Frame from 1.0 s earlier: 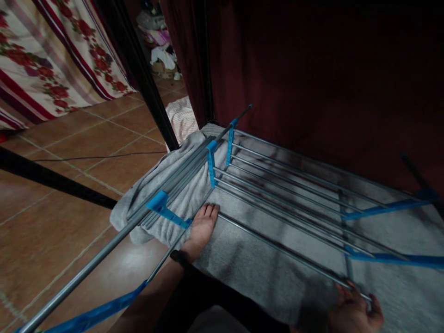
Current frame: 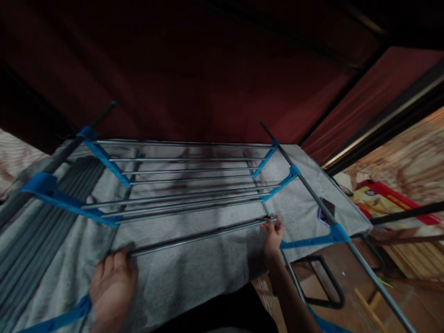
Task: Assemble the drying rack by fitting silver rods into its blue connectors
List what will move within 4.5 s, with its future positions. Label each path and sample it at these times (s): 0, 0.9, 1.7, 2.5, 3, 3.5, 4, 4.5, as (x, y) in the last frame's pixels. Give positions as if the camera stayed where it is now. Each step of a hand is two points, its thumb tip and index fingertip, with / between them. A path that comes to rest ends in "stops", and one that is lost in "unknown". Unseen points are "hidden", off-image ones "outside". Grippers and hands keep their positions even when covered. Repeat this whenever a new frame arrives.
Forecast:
silver metal rod: (207, 234) (206, 234) (206, 234) (206, 229) (207, 233) (219, 233) stops
left hand: (128, 263)/(129, 253) (128, 266)/(127, 255) (130, 262)/(132, 254) (130, 260)/(133, 252) (132, 261)/(137, 250) (138, 264)/(148, 249) (178, 256)/(191, 242) (180, 257)/(193, 241)
right hand: (270, 221)/(275, 218) (270, 219)/(275, 217) (271, 218)/(278, 217) (251, 218)/(251, 214) (238, 228)/(239, 224) (240, 232)/(243, 234) (242, 234)/(243, 231) (241, 235)/(245, 231)

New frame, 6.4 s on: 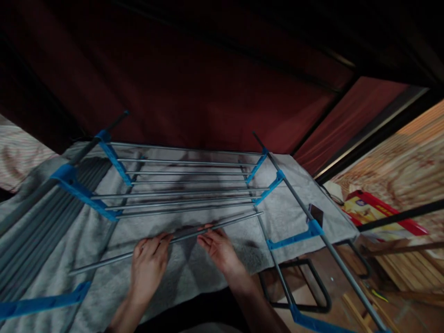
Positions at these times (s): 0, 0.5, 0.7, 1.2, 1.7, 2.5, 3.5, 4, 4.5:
silver metal rod: (185, 237) (180, 232) (181, 245) (150, 221) (216, 220) (185, 238) (196, 234) stops
left hand: (165, 248)/(176, 235) (186, 255)/(185, 239) (185, 248)/(189, 232) (166, 228)/(172, 209) (216, 225)/(224, 211) (189, 239)/(202, 230) (146, 247)/(150, 245) (133, 251)/(132, 245) (132, 253)/(135, 246)
right hand: (210, 232)/(210, 229) (218, 226)/(216, 224) (211, 234)/(208, 231) (203, 258)/(193, 261) (237, 229)/(236, 225) (244, 221)/(246, 223) (257, 219)/(260, 225) (260, 223)/(268, 220) (261, 221)/(270, 219)

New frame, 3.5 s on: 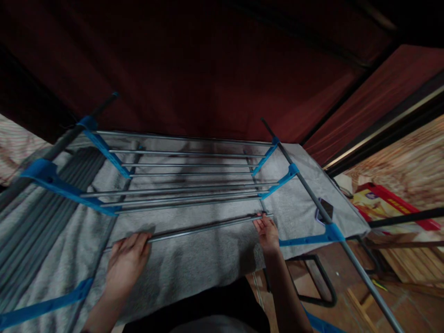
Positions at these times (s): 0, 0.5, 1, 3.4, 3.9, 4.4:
silver metal rod: (200, 229) (203, 229) (203, 229) (206, 231) (209, 230) (205, 233)
left hand: (148, 243)/(153, 240) (135, 247)/(134, 240) (134, 249)/(137, 240) (160, 246)/(169, 233) (163, 246)/(171, 238) (161, 245)/(168, 239)
right hand: (263, 215)/(266, 220) (267, 219)/(274, 215) (268, 217)/(277, 214) unknown

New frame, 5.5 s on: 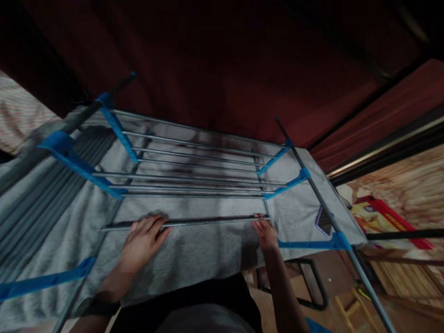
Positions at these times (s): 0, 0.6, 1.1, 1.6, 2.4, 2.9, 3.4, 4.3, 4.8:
left hand: (168, 230)/(167, 221) (170, 226)/(168, 218) (170, 227)/(168, 221) (172, 230)/(169, 222) (163, 238)/(172, 233) (156, 241)/(173, 229) unknown
right hand: (260, 217)/(262, 218) (259, 216)/(260, 217) (259, 216)/(261, 218) (260, 214)/(262, 220) (262, 215)/(263, 215) (271, 205)/(271, 212) (277, 200)/(278, 203) unknown

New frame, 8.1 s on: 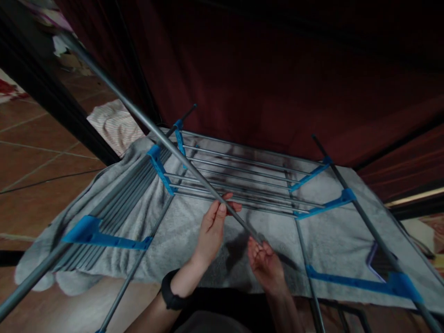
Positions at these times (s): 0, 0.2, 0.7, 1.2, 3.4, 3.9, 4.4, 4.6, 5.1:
silver metal rod: (205, 182) (217, 170) (244, 207) (223, 221) (233, 231) (237, 232) (235, 230) (232, 229) (229, 227)
left hand: (225, 205)/(231, 197) (228, 209)/(233, 200) (228, 217)/(233, 210) (215, 226)/(218, 219) (204, 228)/(209, 226) (197, 227)/(204, 222) (195, 228)/(205, 221) (196, 228)/(205, 221) (191, 226)/(197, 220)
right hand: (259, 243)/(257, 240) (236, 248)/(227, 256) (259, 236)/(256, 235) (281, 225)/(281, 221) unknown

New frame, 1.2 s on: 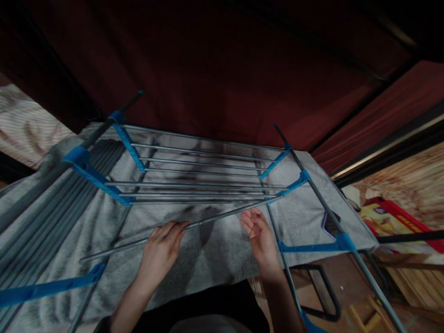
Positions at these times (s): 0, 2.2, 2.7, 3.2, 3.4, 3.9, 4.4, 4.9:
silver metal rod: (194, 225) (208, 231) (213, 230) (210, 229) (207, 229) (204, 228) stops
left hand: (184, 232)/(189, 224) (174, 237)/(181, 232) (166, 237)/(175, 229) (164, 238)/(175, 228) (164, 239)/(176, 227) (158, 238)/(165, 229) (169, 238)/(172, 232) (180, 236)/(181, 230)

